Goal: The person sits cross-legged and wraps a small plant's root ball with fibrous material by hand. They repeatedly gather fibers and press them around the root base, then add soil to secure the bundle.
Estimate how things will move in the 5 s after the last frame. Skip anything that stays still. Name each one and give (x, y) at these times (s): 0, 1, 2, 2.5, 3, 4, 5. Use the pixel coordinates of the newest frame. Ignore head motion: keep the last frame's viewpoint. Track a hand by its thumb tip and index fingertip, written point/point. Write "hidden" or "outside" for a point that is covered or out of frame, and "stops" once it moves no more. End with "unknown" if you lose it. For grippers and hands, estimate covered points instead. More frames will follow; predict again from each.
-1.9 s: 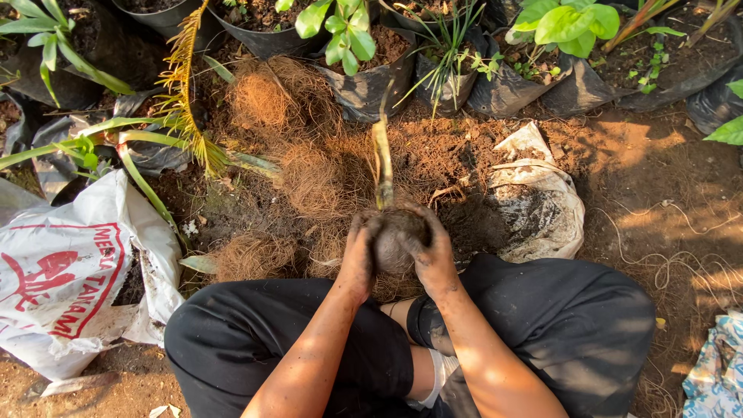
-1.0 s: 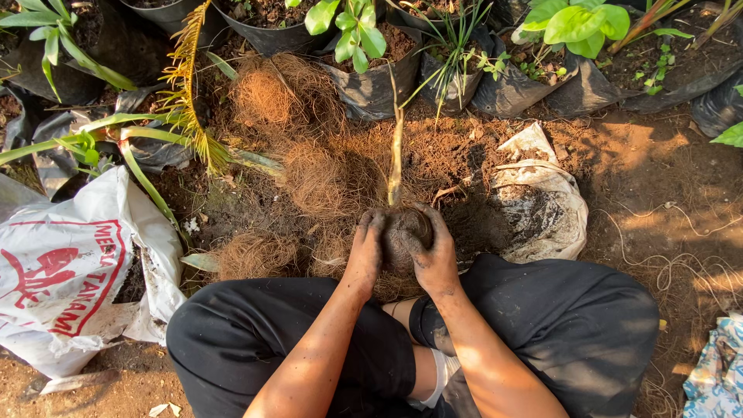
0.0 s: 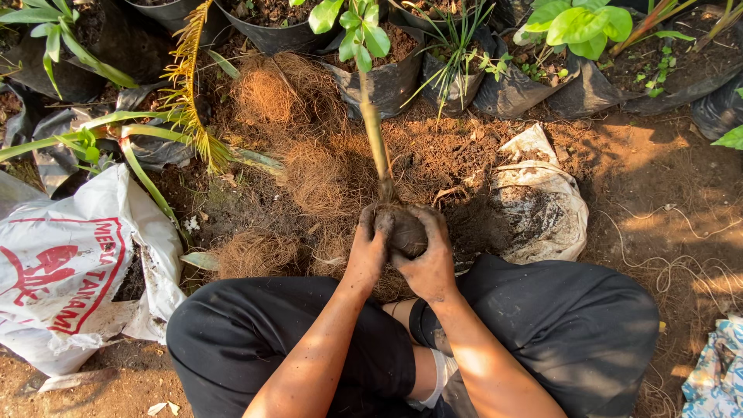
left hand: (389, 216)/(381, 202) (405, 229)/(380, 205) (398, 223)/(372, 206) (376, 214)/(378, 210) (396, 222)/(378, 205) (406, 229)/(386, 205) (402, 227)/(379, 208)

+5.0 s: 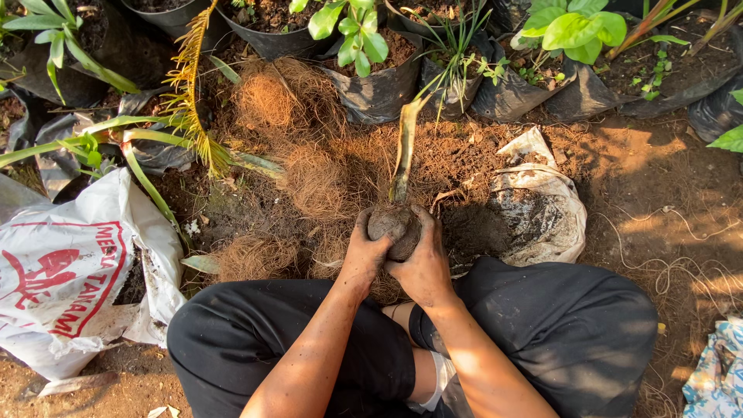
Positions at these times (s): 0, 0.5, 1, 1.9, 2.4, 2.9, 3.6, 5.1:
small plant with a round soil root ball: (394, 230) (401, 229) (408, 227) (409, 233) (395, 231) (398, 231) (390, 225) (399, 229)
left hand: (402, 227)/(379, 209) (387, 218)/(378, 208) (401, 229)/(380, 211) (389, 219)/(378, 214) (401, 229)/(375, 209) (387, 221)/(370, 211) (380, 222)/(361, 212) (403, 229)/(379, 207)
right hand: (382, 260)/(418, 206) (385, 257)/(407, 200) (392, 251)/(431, 208) (395, 248)/(414, 209) (388, 261)/(410, 203) stops

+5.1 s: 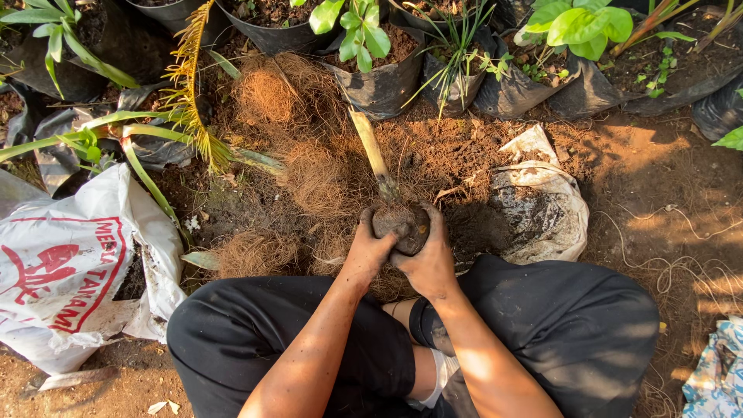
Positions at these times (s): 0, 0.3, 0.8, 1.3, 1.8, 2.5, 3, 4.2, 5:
small plant with a round soil root ball: (401, 226) (398, 223) (402, 228) (397, 231) (409, 234) (410, 245) stops
left hand: (405, 226)/(381, 204) (402, 227)/(378, 202) (394, 222)/(371, 209) (385, 219)/(367, 208) (393, 221)/(396, 199) (404, 228)/(406, 224) (403, 226)/(405, 223) (405, 223)/(408, 220) (416, 224)/(404, 217)
right hand: (389, 253)/(421, 203) (389, 255)/(417, 202) (387, 252)/(411, 202) (380, 260)/(408, 205) (396, 243)/(418, 213) (427, 239)/(422, 219) (418, 239)/(417, 219) (422, 234)/(421, 218) (428, 233)/(423, 220)

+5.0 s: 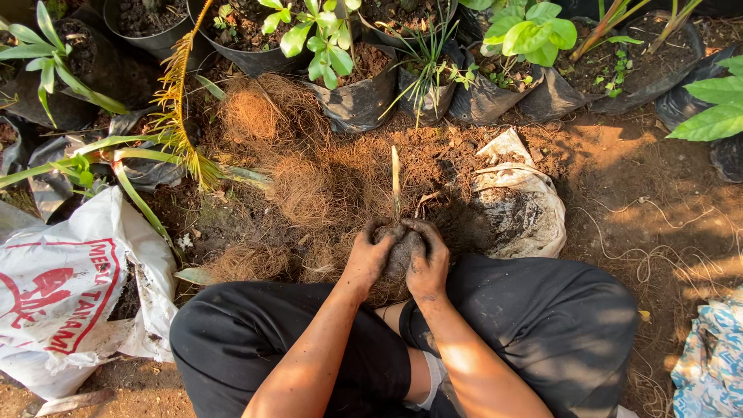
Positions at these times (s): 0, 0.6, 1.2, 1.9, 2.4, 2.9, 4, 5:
small plant with a round soil root ball: (397, 247) (389, 246) (387, 241) (383, 237) (386, 239) (380, 237) (383, 243) (394, 253)
left hand: (401, 227)/(391, 222) (371, 223)/(368, 220) (380, 227)/(375, 217) (376, 226)/(359, 216) (379, 227)/(373, 214) (373, 225)/(361, 214) (364, 230)/(375, 217) (373, 239)/(381, 223)
right hand: (412, 234)/(407, 223) (404, 230)/(400, 220) (408, 227)/(398, 211) (389, 235)/(394, 205) (394, 236)/(395, 211) (449, 218)/(481, 209) (420, 225)/(424, 193) (434, 217)/(428, 213)

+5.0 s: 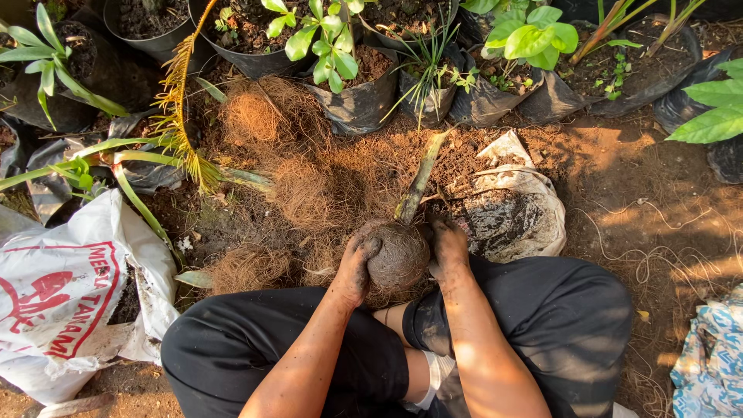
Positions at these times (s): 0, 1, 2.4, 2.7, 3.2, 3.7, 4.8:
small plant with a round soil root ball: (394, 253) (381, 242) (400, 258) (401, 262) (365, 237) (375, 240) (385, 247)
left hand: (373, 239)/(380, 223) (365, 228)/(366, 217) (394, 253)/(391, 228) (394, 253)/(394, 232) (335, 226)/(352, 213) (345, 229)/(361, 212) (364, 231)/(372, 215)
right hand: (433, 217)/(427, 213) (414, 224)/(420, 194) (425, 213)/(419, 213) (447, 215)/(445, 210) (488, 215)/(487, 208) (415, 218)/(416, 207) (410, 227)/(405, 207)

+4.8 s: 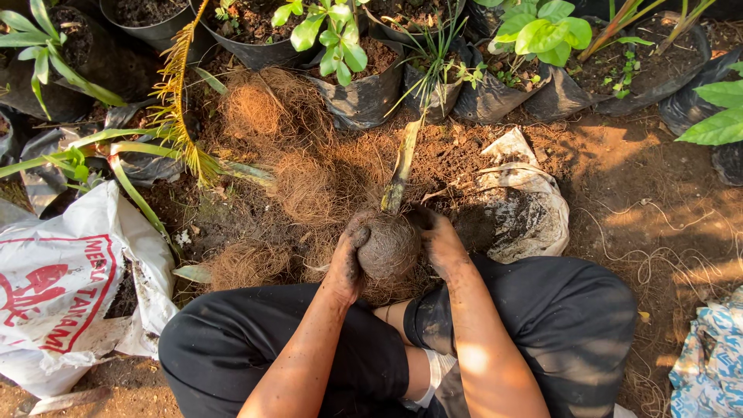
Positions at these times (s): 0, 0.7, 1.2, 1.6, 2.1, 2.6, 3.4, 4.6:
small plant with a round soil root ball: (387, 245) (370, 231) (343, 225) (359, 229) (372, 236) (376, 247) (390, 252) (353, 239)
left hand: (366, 229)/(374, 212) (344, 218)/(355, 212) (305, 218)/(331, 204) (326, 220)/(342, 209) (347, 224)/(359, 210) (351, 223)/(370, 216) (367, 230)/(384, 222) (315, 225)/(340, 214)
right hand: (412, 225)/(407, 205) (408, 224)/(414, 222) (399, 245)/(395, 217) (397, 231)/(401, 225) (424, 208)/(426, 198) (426, 222)/(437, 202) (431, 214)/(441, 203) (479, 210)/(514, 191)

